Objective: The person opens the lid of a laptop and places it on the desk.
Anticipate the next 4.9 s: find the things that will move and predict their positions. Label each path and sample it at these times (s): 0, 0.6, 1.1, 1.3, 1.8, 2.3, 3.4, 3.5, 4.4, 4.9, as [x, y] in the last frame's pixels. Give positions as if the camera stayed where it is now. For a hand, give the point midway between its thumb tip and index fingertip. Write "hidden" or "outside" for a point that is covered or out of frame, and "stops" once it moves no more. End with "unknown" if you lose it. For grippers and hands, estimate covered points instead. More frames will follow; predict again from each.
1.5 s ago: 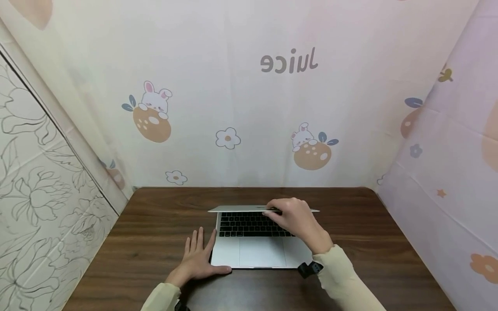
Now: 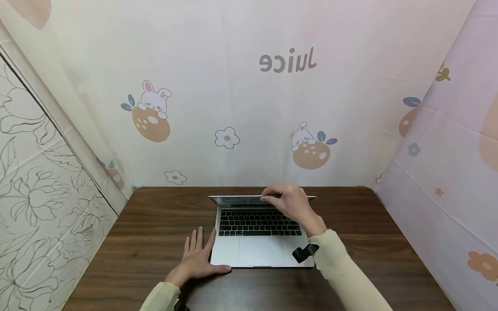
silver laptop: [261, 227] [261, 226] [261, 224] [261, 223] [261, 222] [260, 220] [260, 216] stops
right hand: [269, 199] [270, 195] [269, 189] [268, 188] [269, 184] [269, 179] [267, 170] [267, 170] [265, 165] [265, 162]

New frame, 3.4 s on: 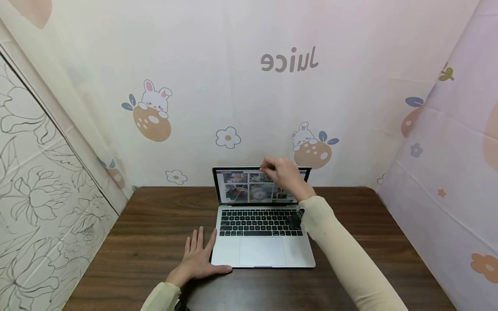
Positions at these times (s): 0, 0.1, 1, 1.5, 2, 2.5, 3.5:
right hand: [268, 170] [268, 170] [267, 165] [266, 162] stops

